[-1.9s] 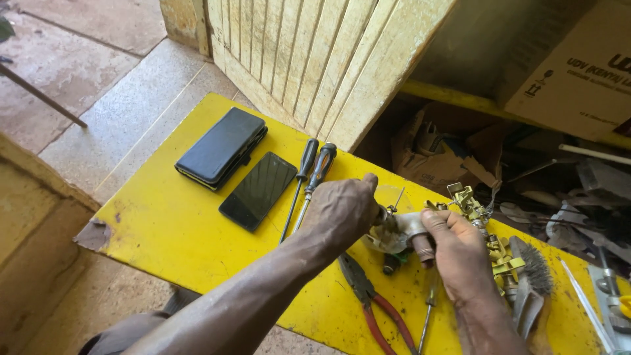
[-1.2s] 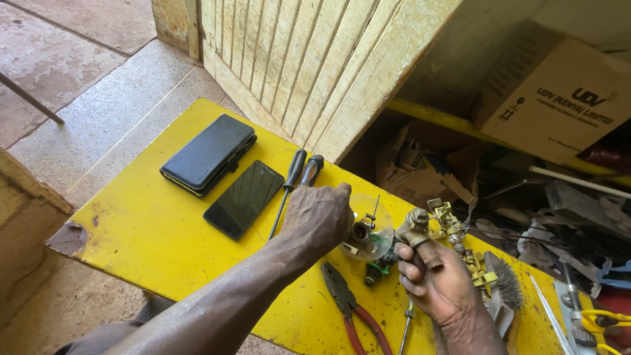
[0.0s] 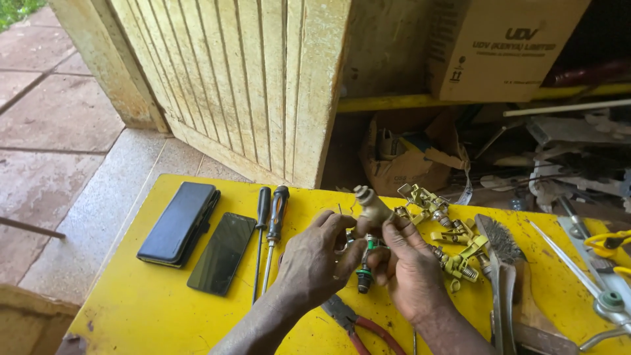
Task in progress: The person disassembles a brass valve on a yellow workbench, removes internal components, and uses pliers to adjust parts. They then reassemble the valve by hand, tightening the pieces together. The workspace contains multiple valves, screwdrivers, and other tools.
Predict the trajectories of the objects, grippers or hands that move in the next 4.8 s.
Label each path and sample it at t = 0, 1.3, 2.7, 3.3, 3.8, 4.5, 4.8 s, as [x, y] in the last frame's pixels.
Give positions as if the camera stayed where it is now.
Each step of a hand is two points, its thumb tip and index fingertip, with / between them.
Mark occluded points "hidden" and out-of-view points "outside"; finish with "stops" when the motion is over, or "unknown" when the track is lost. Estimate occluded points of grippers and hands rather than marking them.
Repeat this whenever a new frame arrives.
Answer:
brass tap valve: [373, 211] [372, 220] [370, 222] [376, 224] [370, 222] [367, 237] [362, 229]
left hand: [367, 242]/[356, 228] [340, 225]/[352, 216] [338, 227]/[353, 216] [363, 236]/[359, 219] [361, 236]/[356, 228] [380, 243]/[372, 225] [370, 240]/[363, 226]
right hand: [385, 226]/[380, 217] [378, 236]/[372, 224] [378, 238]/[372, 222] [379, 236]/[378, 216] [381, 235]/[383, 214] [390, 229]/[382, 228] [376, 233]/[369, 233]

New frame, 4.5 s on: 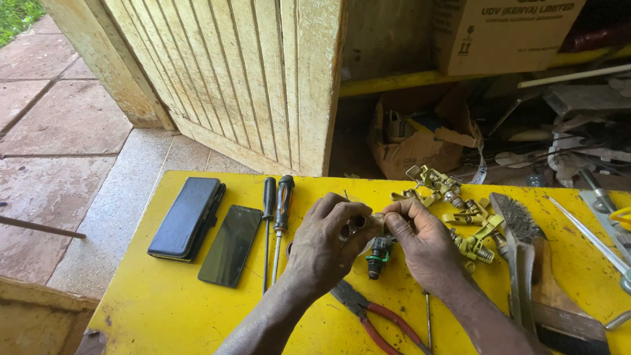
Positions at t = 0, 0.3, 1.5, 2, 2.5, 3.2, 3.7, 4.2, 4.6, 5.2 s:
brass tap valve: [365, 226] [360, 217] [320, 218] [318, 217] [304, 198] [322, 204] [336, 218] [326, 211] [325, 212] [338, 226]
red-handled pliers: [361, 307] [361, 307] [358, 302] [361, 302] [384, 276] [365, 256] [368, 250] [365, 247] [368, 251] [371, 254]
left hand: [377, 231]/[368, 214] [368, 228]/[361, 215] [312, 190]/[312, 208] [304, 181]/[312, 201] [317, 185]/[316, 201] [341, 207]/[322, 205] [355, 217]/[335, 212] [346, 211]/[327, 204] [344, 215]/[331, 208] [354, 224]/[338, 219]
right hand: [389, 217]/[382, 216] [374, 221]/[368, 221] [357, 326]/[383, 296] [360, 321]/[377, 317] [397, 321]/[385, 291] [373, 296]/[359, 272] [377, 305]/[355, 274] [373, 297]/[367, 252] [373, 312]/[351, 267] [373, 305]/[357, 273]

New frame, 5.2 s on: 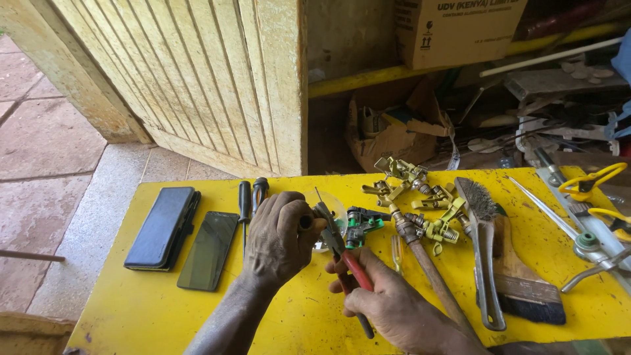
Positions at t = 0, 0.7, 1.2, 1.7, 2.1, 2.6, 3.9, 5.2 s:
brass tap valve: [307, 223] [304, 241] [298, 241] [306, 243] [298, 242] [306, 234] [278, 212] [290, 196]
red-handled pliers: [338, 248] [341, 255] [340, 254] [338, 253] [336, 255] [341, 260] [342, 279] [342, 289]
left hand: [322, 220]/[307, 216] [307, 215]/[309, 220] [301, 217]/[306, 213] [308, 212]/[312, 218] [309, 211]/[316, 207] [307, 222]/[323, 193] [249, 181]/[274, 197] [263, 192]/[291, 169]
right hand: [347, 298]/[330, 268] [339, 285]/[336, 279] [339, 286]/[338, 279] [336, 289]/[327, 274] [335, 289]/[335, 281] [341, 296]/[345, 285] [344, 305]/[346, 271] [355, 307]/[343, 284]

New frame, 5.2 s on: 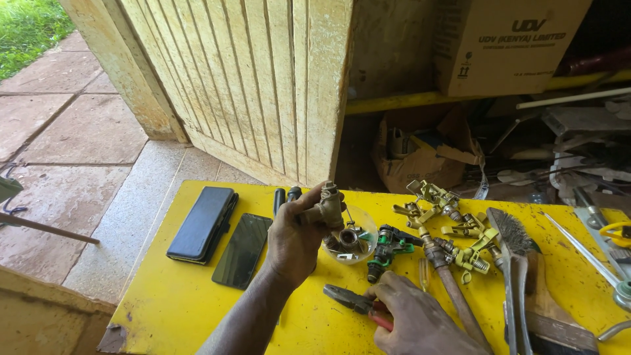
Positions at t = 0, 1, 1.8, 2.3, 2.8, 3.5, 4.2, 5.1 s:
red-handled pliers: [367, 307] [426, 260] [426, 277] [405, 304] [407, 296] [368, 300] [362, 297] [362, 297]
short threaded metal pipe fitting: [348, 238] [348, 238] [348, 238] [348, 238] [348, 238] [348, 238] [348, 238] [364, 213]
left hand: [304, 202]/[331, 183] [329, 215]/[333, 186] [338, 211]/[337, 192] [332, 206]/[328, 189] [332, 202]/[329, 185] [317, 207]/[321, 187] [320, 203]/[315, 190] [336, 206]/[331, 182]
right hand: [380, 327]/[368, 301] [418, 262]/[406, 252] [411, 282]/[404, 265] [385, 304]/[380, 284] [383, 301]/[373, 295] [368, 304]/[356, 292] [379, 268]/[379, 260] [367, 251]/[357, 229]

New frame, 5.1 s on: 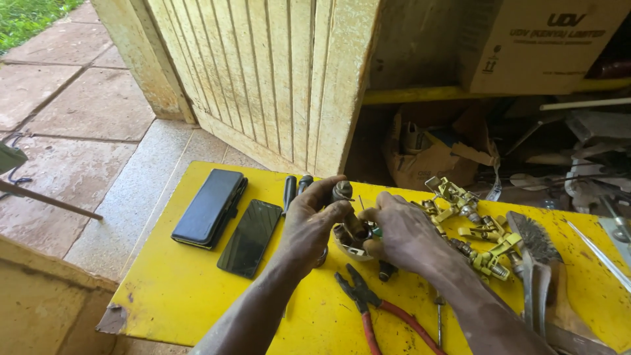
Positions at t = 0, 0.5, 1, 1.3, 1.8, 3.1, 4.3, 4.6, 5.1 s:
brass tap valve: [346, 207] [352, 211] [353, 219] [356, 220] [354, 224] [354, 220] [348, 213] [347, 209] [376, 216]
short threaded metal pipe fitting: [379, 212] [389, 198] [372, 194] [364, 197] [359, 200] [363, 198] [350, 235] [347, 243] hidden
left hand: [347, 202]/[343, 176] [361, 213]/[353, 187] [362, 218]/[354, 197] [363, 218]/[356, 200] [362, 215]/[355, 203] [357, 214]/[355, 200] [349, 210]/[340, 181] [347, 207]/[336, 182] [371, 223]/[372, 201]
right hand: [374, 250]/[366, 227] [389, 219]/[388, 190] [368, 211]/[373, 179] [363, 213]/[363, 182] [369, 215]/[356, 183] [379, 210]/[356, 185] [356, 249]/[370, 241] [351, 229]/[358, 204] [390, 235]/[392, 214]

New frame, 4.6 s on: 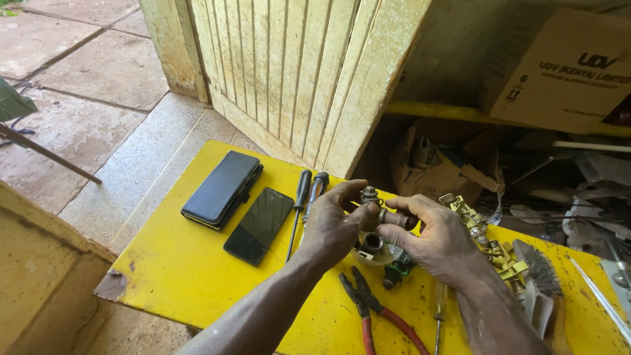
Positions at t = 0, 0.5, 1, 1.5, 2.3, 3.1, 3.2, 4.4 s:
brass tap valve: [376, 209] [406, 221] [400, 220] [403, 224] [403, 226] [404, 227] [404, 226] [396, 218]
left hand: [378, 207]/[367, 182] [403, 226]/[404, 205] [406, 232]/[400, 216] [410, 239]/[402, 226] [408, 238]/[399, 226] [408, 242]/[402, 228] [406, 241]/[401, 227] [398, 230]/[396, 206]
right hand: [378, 229]/[387, 206] [418, 241]/[419, 221] [417, 236]/[416, 216] [420, 238]/[418, 236] [428, 244]/[430, 243] [423, 241]/[422, 241] [419, 240]/[420, 243] [428, 233]/[431, 234]

